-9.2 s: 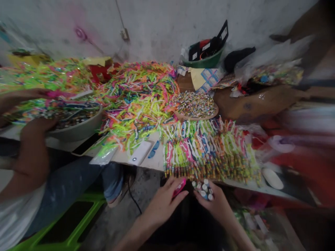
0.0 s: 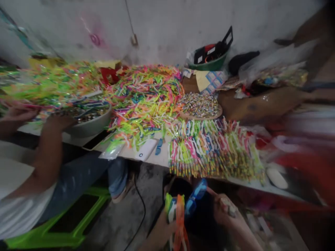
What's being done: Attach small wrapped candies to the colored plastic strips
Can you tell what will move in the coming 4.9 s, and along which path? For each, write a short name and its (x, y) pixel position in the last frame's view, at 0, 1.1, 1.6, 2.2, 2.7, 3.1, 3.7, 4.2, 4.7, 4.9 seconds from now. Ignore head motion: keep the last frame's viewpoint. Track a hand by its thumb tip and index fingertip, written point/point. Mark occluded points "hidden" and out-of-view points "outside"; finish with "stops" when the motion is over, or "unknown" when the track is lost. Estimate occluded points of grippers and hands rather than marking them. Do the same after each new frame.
handful of small wrapped candies: hidden (221, 210) (222, 208) (203, 214) (205, 205) (207, 198) (203, 203) (202, 204) (206, 204) (206, 202)
bunch of blue plastic strips: hidden (205, 215) (204, 211) (187, 207) (187, 202) (183, 201) (175, 198) (176, 202) (177, 200) (176, 199)
bundle of green, orange and white plastic strips: (177, 220) (191, 227) stops
left hand: (183, 218)/(180, 204) (185, 223)/(184, 210) (183, 203)/(185, 204) (187, 195)/(193, 202) (191, 198)/(192, 200) (190, 203)/(192, 198) (185, 203)/(194, 196) (190, 209)/(194, 199) (191, 209)/(197, 197) (190, 205)/(196, 196)

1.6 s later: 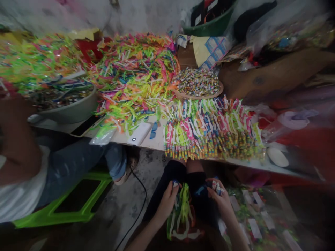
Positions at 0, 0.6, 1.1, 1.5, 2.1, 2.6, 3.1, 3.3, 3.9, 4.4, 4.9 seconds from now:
handful of small wrapped candies: (218, 188) (198, 194) (201, 186) (203, 180) (199, 185) (197, 185) (201, 185) (202, 184) (202, 189) (200, 191) (200, 188)
bunch of blue plastic strips: (200, 190) (182, 188) (182, 183) (177, 183) (168, 181) (169, 184) (170, 182) (170, 182) (161, 179) stops
left hand: (178, 185)/(180, 185) (183, 177)/(189, 183) (187, 180)/(187, 181) (185, 185)/(187, 180) (179, 185)/(189, 178) (185, 191)/(189, 181) (186, 191)/(192, 179) (184, 187)/(191, 178) (182, 186)/(188, 182) (182, 190)/(190, 183) (180, 188)/(186, 182)
right hand: (207, 186)/(208, 181) (189, 203)/(188, 193) (194, 193)/(192, 181) (195, 184)/(197, 177) (201, 186)/(196, 182) (197, 186)/(196, 186) (199, 189)/(198, 184) (199, 189)/(198, 183) (206, 190)/(197, 183) (201, 193)/(198, 192) (198, 194)/(195, 189)

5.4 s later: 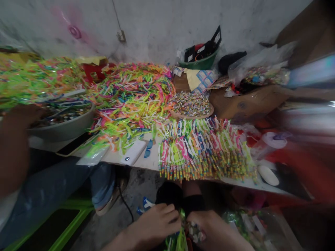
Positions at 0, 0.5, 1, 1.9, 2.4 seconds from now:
handful of small wrapped candies: (196, 231) (222, 190) (236, 158) (198, 198) (196, 202)
bunch of blue plastic strips: (152, 210) (160, 214) (158, 211) (163, 190) (163, 191)
left hand: (174, 227)/(179, 222) (171, 217)/(175, 207) (173, 216)/(171, 210) (180, 198)/(184, 190) (178, 202)/(185, 191)
right hand: (197, 232)/(195, 236) (220, 192)/(213, 183) (229, 157)/(232, 152) (194, 200)/(189, 192) (195, 205)/(188, 197)

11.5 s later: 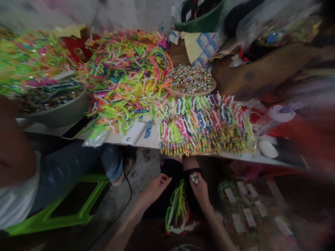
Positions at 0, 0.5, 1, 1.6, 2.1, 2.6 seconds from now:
handful of small wrapped candies: (195, 178) (194, 181) (191, 184) (196, 180) (203, 172) (213, 178)
bundle of green, orange and white plastic strips: (178, 209) (180, 205) (184, 202) (183, 199) (183, 191) (181, 188)
left hand: (170, 177)/(168, 178) (184, 194)/(181, 186) (185, 193)/(182, 179) (182, 186)/(185, 181) (188, 168)/(187, 162) (190, 174)/(192, 168)
right hand: (191, 177)/(191, 174) (188, 181)/(190, 182) (186, 183)/(188, 186) (190, 183)/(192, 183) (197, 174)/(199, 169) (202, 178)/(199, 169)

